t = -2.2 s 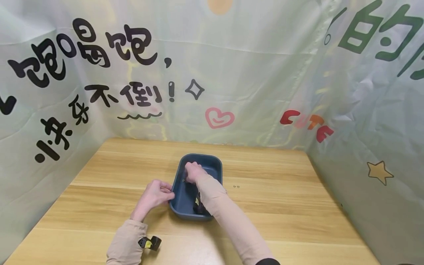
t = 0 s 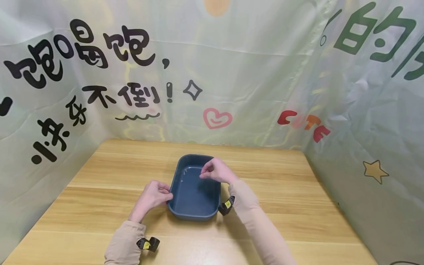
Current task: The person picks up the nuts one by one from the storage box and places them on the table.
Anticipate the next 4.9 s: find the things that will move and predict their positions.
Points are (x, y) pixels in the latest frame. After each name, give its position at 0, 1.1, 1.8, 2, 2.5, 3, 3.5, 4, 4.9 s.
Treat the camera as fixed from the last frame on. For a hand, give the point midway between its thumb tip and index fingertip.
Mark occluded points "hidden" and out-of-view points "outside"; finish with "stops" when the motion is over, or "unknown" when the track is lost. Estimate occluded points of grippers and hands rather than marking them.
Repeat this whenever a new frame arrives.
small metal nut: (200, 177) (224, 176) (234, 181) (236, 181) (239, 183) (238, 187) stops
right hand: (204, 178) (228, 177) (238, 182) (240, 182) (244, 184) (242, 188) stops

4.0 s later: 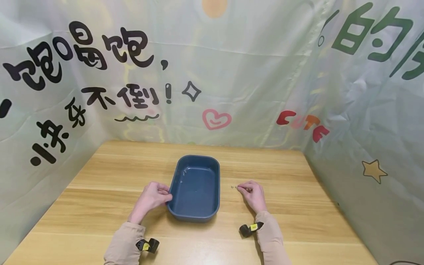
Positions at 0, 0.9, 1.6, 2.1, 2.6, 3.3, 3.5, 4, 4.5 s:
right hand: (241, 189) (241, 188) (234, 174) (198, 173) (188, 182) stops

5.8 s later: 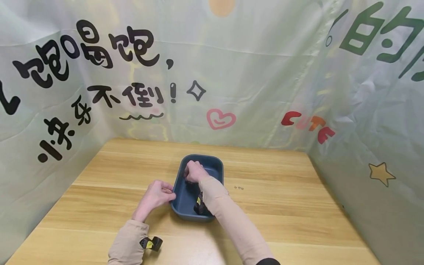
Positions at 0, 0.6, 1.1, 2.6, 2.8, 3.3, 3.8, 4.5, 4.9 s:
small metal nut: (186, 179) (189, 176) (201, 175) (238, 178) (242, 179) (245, 183) (245, 185) (245, 189) (244, 189)
right hand: (188, 179) (192, 176) (205, 175) (242, 177) (246, 179) (249, 183) (249, 186) (248, 189) (248, 190)

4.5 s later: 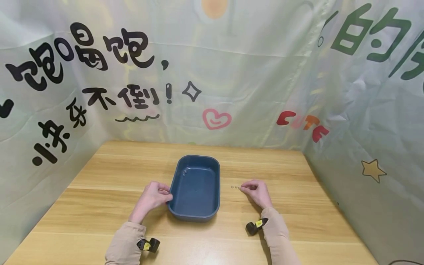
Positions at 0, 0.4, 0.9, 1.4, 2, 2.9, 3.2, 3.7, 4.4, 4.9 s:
right hand: (245, 189) (244, 189) (244, 189) (244, 189) (245, 189) (246, 176) (242, 171) (227, 167) (206, 167) (198, 170)

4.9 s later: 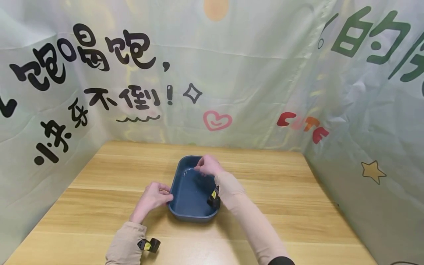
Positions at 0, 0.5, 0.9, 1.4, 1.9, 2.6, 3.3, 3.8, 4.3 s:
right hand: (199, 171) (191, 174) (187, 176) (188, 175) (188, 175) (187, 176) (189, 175) (190, 175) (196, 174)

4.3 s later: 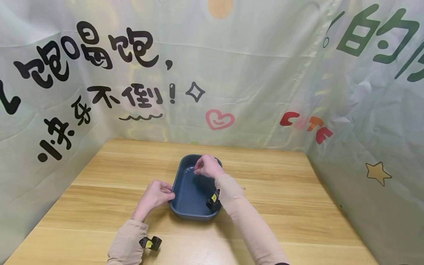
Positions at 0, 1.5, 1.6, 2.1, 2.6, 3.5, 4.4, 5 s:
small metal nut: (194, 173) (211, 172) (212, 173) (219, 175) (227, 176) (243, 181) (247, 188) (247, 189)
right hand: (198, 173) (214, 173) (216, 173) (223, 175) (232, 176) (249, 181) (251, 188) (251, 189)

